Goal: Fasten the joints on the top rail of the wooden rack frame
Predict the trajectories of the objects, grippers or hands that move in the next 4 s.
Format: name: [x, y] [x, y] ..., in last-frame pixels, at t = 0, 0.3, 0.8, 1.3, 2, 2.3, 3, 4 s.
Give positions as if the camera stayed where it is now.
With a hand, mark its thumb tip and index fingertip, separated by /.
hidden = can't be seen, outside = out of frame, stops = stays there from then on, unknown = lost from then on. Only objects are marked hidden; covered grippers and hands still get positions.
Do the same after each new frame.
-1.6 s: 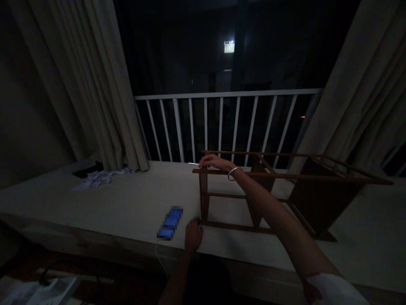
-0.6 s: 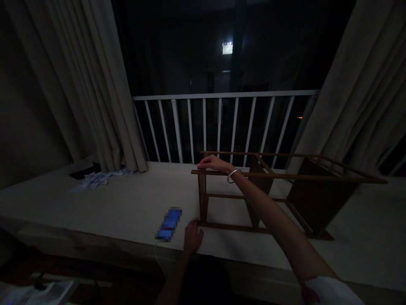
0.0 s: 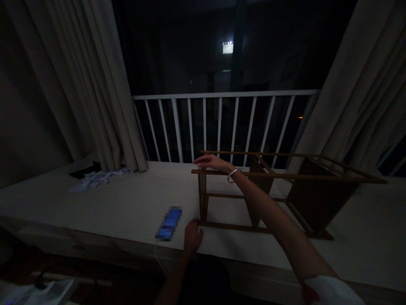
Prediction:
right hand: [200, 166]/[195, 163] [201, 167]/[193, 165] [200, 166]/[195, 164] [200, 165]/[199, 163] [201, 166]/[205, 166] [202, 167]/[203, 170] [201, 166]/[204, 172] [203, 156]/[202, 161]

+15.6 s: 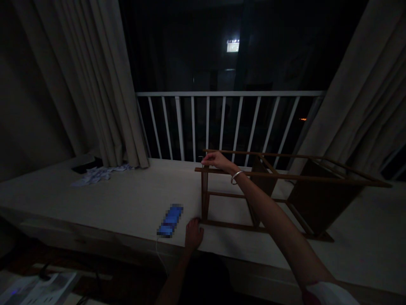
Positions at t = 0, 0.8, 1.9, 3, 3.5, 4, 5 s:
left hand: [201, 228]/[201, 220] [201, 228]/[201, 220] [200, 228]/[201, 219] [182, 202]/[182, 199] [202, 153]/[201, 147] [203, 154]/[205, 155] [206, 154]/[206, 153]

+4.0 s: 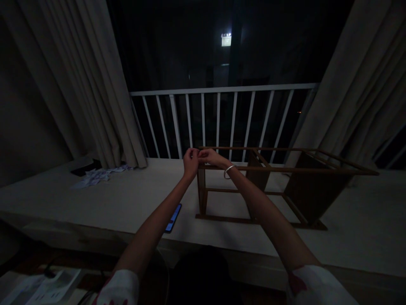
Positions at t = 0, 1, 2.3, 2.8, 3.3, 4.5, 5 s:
left hand: [197, 151]/[199, 152] [200, 151]/[199, 150] [200, 151]/[198, 154] [201, 151]/[200, 153] [199, 150]/[200, 153] [199, 159]/[199, 158] [196, 158]/[197, 160]

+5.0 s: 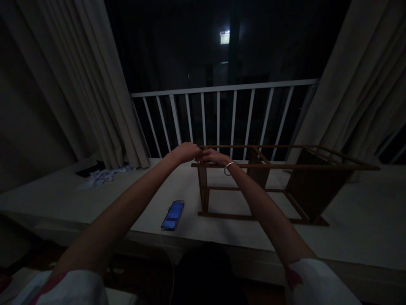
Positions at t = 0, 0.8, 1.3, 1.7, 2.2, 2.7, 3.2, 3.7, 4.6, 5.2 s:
left hand: [197, 157]/[198, 159] [200, 152]/[195, 153] [197, 155]/[198, 157] [200, 154]/[199, 151] [203, 154]/[196, 155] [201, 154]/[196, 156] [202, 157]/[200, 156] [197, 155]/[202, 157] [205, 153]/[195, 153] [197, 159]/[197, 156]

